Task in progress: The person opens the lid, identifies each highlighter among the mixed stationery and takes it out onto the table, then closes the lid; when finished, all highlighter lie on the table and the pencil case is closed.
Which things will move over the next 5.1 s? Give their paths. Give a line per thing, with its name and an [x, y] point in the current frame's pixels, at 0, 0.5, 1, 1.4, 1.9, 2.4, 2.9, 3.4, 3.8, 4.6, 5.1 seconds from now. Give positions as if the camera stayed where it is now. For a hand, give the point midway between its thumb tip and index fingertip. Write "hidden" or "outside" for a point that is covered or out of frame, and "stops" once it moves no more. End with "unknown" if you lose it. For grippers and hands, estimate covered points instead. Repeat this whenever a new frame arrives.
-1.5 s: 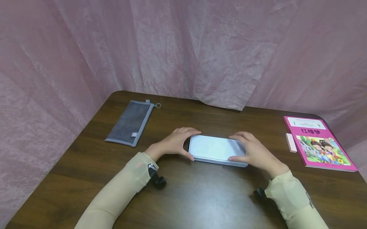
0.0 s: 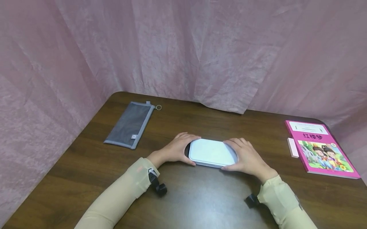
light blue pencil case: [215, 153] [215, 154] [216, 154] [217, 154] [218, 155] [218, 155] [219, 155] [220, 152] [219, 151] [220, 148] [219, 147]
right hand: [221, 155] [220, 155] [221, 153] [222, 152] [223, 153] [224, 151] [228, 144] [230, 136] [232, 130] [234, 127] [233, 127]

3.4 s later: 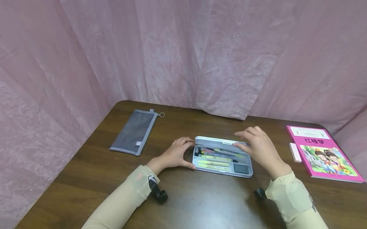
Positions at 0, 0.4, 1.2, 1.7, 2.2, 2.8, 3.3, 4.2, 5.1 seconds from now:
right hand: [232, 141] [234, 135] [236, 131] [235, 132] [231, 135] [229, 138] [229, 138] [236, 138] [239, 152]

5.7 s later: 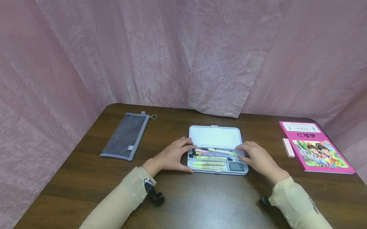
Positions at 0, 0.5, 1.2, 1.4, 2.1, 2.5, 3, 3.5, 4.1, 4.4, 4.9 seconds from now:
yellow and white highlighter: [221, 152] [221, 152] [222, 151] [222, 150] [230, 146] [240, 144] [255, 147] [263, 151] [260, 153] stops
right hand: [235, 153] [233, 155] [233, 154] [233, 153] [243, 148] [253, 147] [268, 149] [275, 154] [270, 156] stops

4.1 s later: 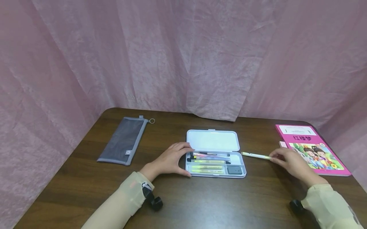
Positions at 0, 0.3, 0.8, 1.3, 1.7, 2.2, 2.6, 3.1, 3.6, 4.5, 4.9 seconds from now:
blue highlighter: [212, 158] [212, 158] [212, 158] [212, 158] [212, 158] [212, 158] [212, 158] [212, 158] [213, 158] [223, 155] [233, 152]
right hand: [267, 159] [267, 159] [267, 159] [266, 153] [260, 147] [241, 150] [230, 154] [225, 159] [222, 159] [234, 155] [244, 154]

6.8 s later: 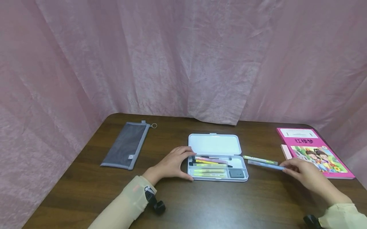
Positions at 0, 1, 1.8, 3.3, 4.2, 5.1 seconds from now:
right hand: [278, 168] [274, 169] [274, 170] [253, 151] [225, 160] [216, 162]

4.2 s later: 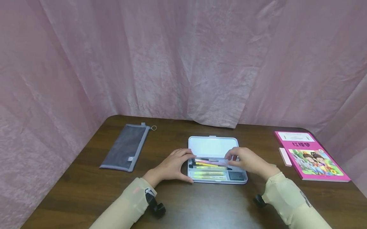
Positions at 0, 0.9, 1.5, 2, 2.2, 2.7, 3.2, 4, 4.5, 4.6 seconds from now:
pink highlighter: [210, 162] [211, 163] [212, 163] [211, 164] [211, 164] [211, 164] [215, 161] [225, 154] [234, 152] [235, 152]
right hand: [224, 162] [216, 164] [215, 165] [215, 164] [215, 164] [217, 164] [221, 161] [233, 156] [241, 155] [243, 155]

